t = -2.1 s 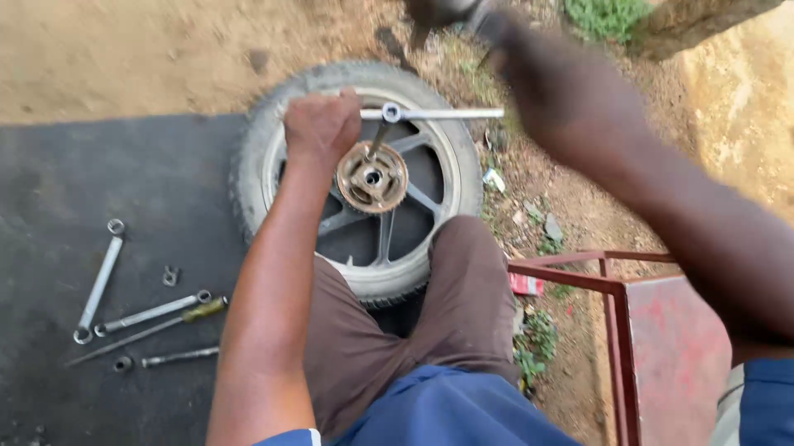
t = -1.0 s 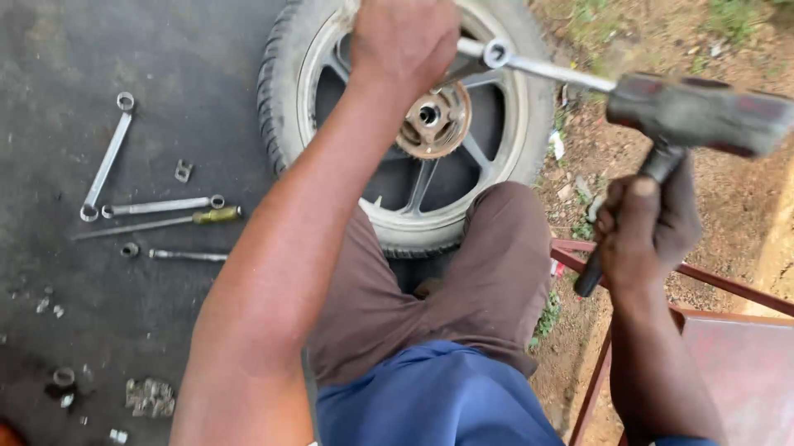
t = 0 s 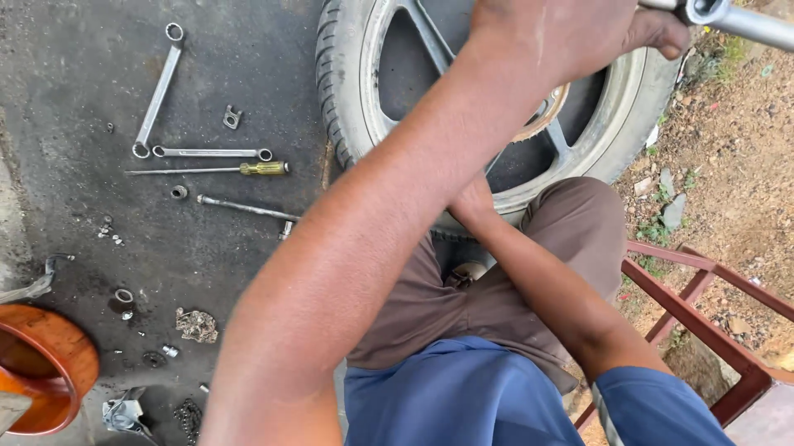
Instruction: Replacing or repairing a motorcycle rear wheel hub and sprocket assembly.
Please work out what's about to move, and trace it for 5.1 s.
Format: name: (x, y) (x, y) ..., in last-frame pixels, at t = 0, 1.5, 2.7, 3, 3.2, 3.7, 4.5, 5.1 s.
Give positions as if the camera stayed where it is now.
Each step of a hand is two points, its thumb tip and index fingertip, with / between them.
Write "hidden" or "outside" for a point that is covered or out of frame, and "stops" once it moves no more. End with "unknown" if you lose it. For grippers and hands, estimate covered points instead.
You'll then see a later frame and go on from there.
sliding T-handle bar: hidden (770, 41) outside outside outside outside outside outside
long socket extension bar: hidden (656, 52) (692, 51) (712, 44) (705, 46) (685, 60) (686, 24) outside
double-ended ring spanner: (211, 152) (227, 150) outside (605, 263) (736, 256) outside outside outside
small dirty white rag: hidden (172, 175) outside outside outside outside outside outside
right hand: (436, 177)/(436, 160) (726, 60)/(747, 55) outside (628, 248)/(624, 232) (691, 280)/(698, 249) outside outside outside

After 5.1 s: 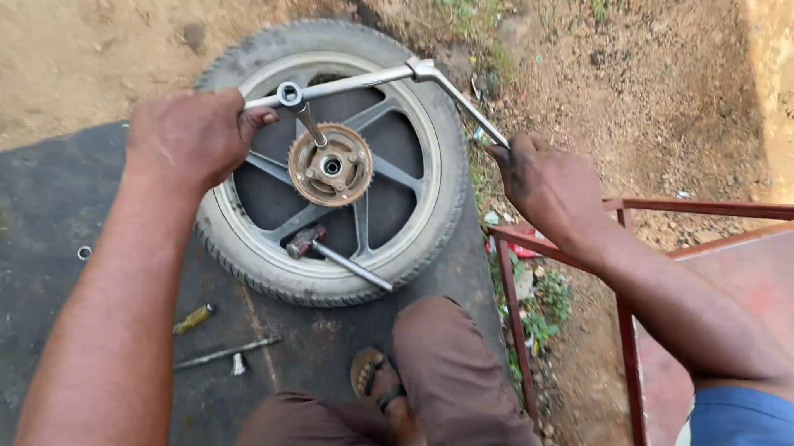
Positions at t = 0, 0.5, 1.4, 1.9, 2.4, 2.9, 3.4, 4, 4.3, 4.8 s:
sliding T-handle bar: (293, 95) (299, 89) (314, 93) (307, 102) (313, 117) (304, 125) (304, 174) (295, 139) (296, 118) (286, 121)
long socket extension bar: (308, 121) (310, 99) (314, 86) (316, 79) (319, 89) (313, 98) (315, 146) (312, 109) (312, 90) (304, 95)
double-ended ring spanner: (471, 111) (476, 109) (468, 144) (462, 162) (483, 169) (476, 182) (481, 191) (468, 165) (477, 175) (462, 165)
small dirty white rag: (150, 115) (154, 95) hidden hidden hidden hidden hidden hidden hidden hidden
left hand: (272, 113)/(226, 117) (282, 98)/(244, 107) (283, 88)/(243, 88) (274, 91)/(240, 98) (278, 107)/(236, 101) (276, 115)/(227, 110) (257, 154)/(212, 140) (263, 125)/(224, 121) (271, 108)/(220, 106) (256, 107)/(207, 107)
right hand: (495, 153)/(522, 158) (498, 147)/(494, 129) (497, 171)/(516, 168) (593, 182)/(562, 180) (636, 169)/(595, 185) (619, 176)/(586, 192) (545, 154)/(529, 164) (594, 173)/(563, 179) (590, 168)/(564, 183) (571, 153)/(551, 168)

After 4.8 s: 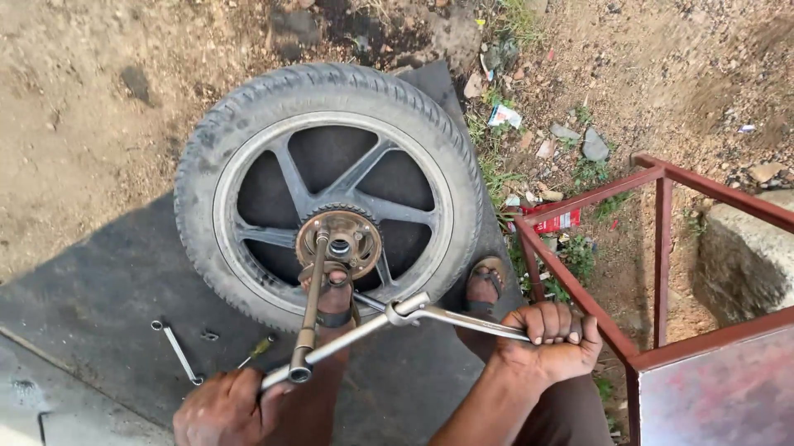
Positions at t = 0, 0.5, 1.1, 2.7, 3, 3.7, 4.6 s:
sliding T-handle bar: (313, 357) (318, 364) (314, 347) hidden hidden (351, 317) (349, 348)
long socket extension bar: (314, 295) (315, 294) (314, 309) hidden hidden (370, 321) (369, 349)
double-ended ring spanner: (484, 326) (499, 328) (471, 307) (526, 288) (525, 316) (492, 344) (458, 385)
right hand: (599, 320)/(575, 341) (608, 317)/(584, 339) (572, 314)/(556, 331) (525, 348)/(532, 342) (533, 373)/(538, 355) (506, 372)/(517, 344) (478, 410)/(489, 383)

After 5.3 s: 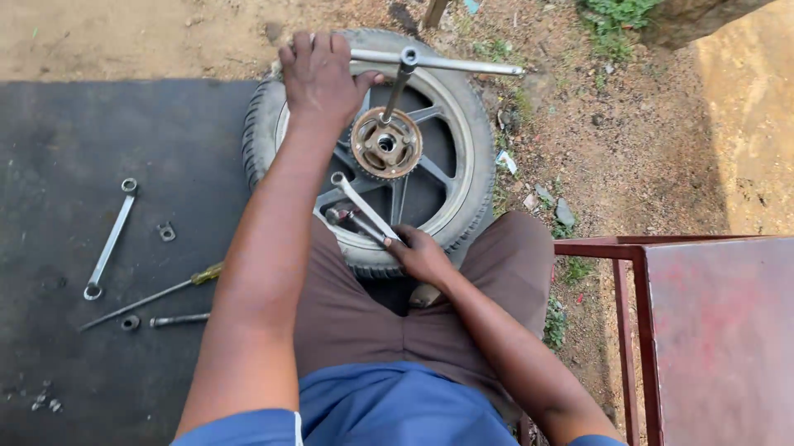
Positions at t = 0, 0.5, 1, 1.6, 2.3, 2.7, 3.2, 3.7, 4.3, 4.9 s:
sliding T-handle bar: (399, 58) (410, 51) (410, 41) outside (497, 316) (467, 335) (570, 331) (340, 331) (437, 270) (436, 264)
long socket extension bar: (396, 92) (404, 83) (403, 84) (504, 6) (388, 326) (367, 367) (457, 267) outside outside (268, 408)
double-ended ring spanner: (370, 213) (366, 207) (384, 229) stops
small dirty white rag: (277, 69) hidden hidden (243, 385) (322, 274) (296, 266) (259, 345) (238, 320) (236, 363) (236, 391)
left hand: (380, 73)/(337, 43) (388, 64)/(346, 40) (318, 49)/(332, 18) (216, 360)/(214, 348) (255, 231)/(272, 215) (246, 221)/(240, 225) (183, 306)/(215, 290) (154, 322)/(204, 307) (154, 416)/(171, 430) (212, 363)/(202, 374)
right hand: (386, 242)/(389, 234) (376, 232)/(381, 226) (406, 59)/outside outside (490, 334)/(480, 329) (441, 353)/(447, 360) (535, 337)/(533, 344) (331, 306)/(320, 328) (441, 233)/(430, 241) (431, 241)/(423, 246)

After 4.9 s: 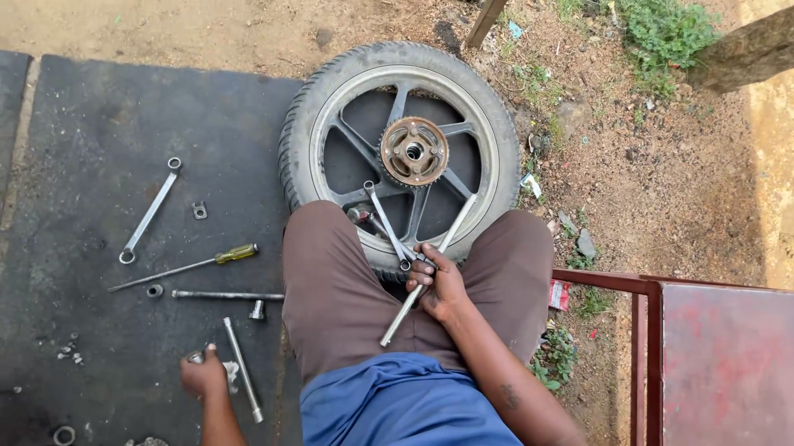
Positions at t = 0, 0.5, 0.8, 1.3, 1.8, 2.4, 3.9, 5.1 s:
sliding T-handle bar: (429, 269) (413, 268) (414, 264) (434, 223) (410, 222) (401, 226) (397, 216) (407, 260)
small dirty white rag: (231, 375) (311, 276) (358, 253) (361, 261) (368, 270) (368, 269) (301, 214) (331, 261)
short steel socket: (195, 358) (299, 235) (357, 210) (367, 219) (382, 234) (378, 230) (364, 229) (315, 223)
left hand: (213, 345)/(203, 355) (304, 234)/(301, 224) (354, 214)/(358, 209) (366, 224)/(366, 216) (373, 222)/(384, 234) (370, 222)/(382, 233) (233, 214)/(271, 183) (316, 221)/(312, 203)
right hand: (426, 246)/(419, 250) (408, 253)/(405, 248) (408, 254)/(410, 246) (429, 215)/(424, 216) (404, 224)/(405, 215) (389, 221)/(401, 204) (398, 229)/(392, 205) (423, 288)/(419, 262)

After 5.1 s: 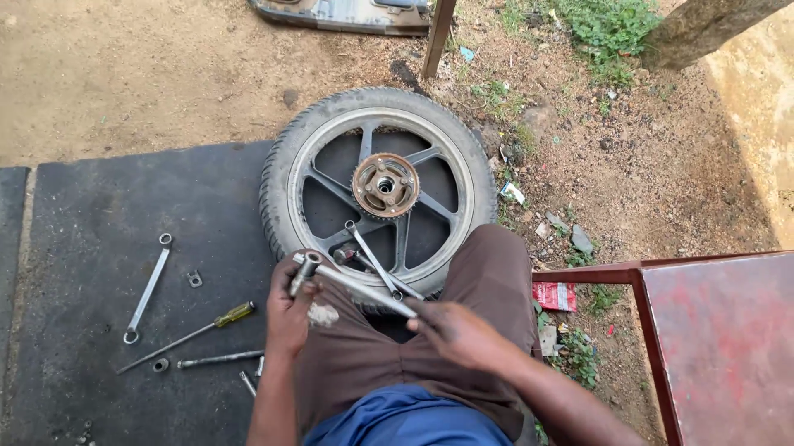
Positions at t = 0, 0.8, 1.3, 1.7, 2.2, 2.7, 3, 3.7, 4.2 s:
sliding T-handle bar: (391, 301) (443, 167) (507, 176) (512, 182) (502, 223) (432, 168) (435, 165) (416, 142) (403, 156)
motorcycle rear wheel with sprocket: (380, 196) (380, 196) (371, 190) (386, 195) (366, 205) (368, 194) stops
short steel socket: (299, 282) (382, 167) (491, 131) (499, 137) (445, 150) (383, 165) (383, 174) (376, 168) hidden
left hand: (301, 279)/(295, 262) (312, 275)/(298, 246) (314, 252)/(263, 278) (322, 246)/(274, 264) (295, 239)/(242, 240) (290, 230)/(243, 232) (290, 229)/(243, 232) (363, 167)/(344, 143) (381, 168)/(371, 163)
right hand: (411, 325)/(404, 300) (455, 175)/(450, 164) (489, 186)/(505, 186) (485, 191)/(503, 194) (493, 237)/(494, 238) (449, 177)/(447, 168) (445, 166)/(442, 159) (430, 139)/(424, 132) (415, 154)/(409, 150)

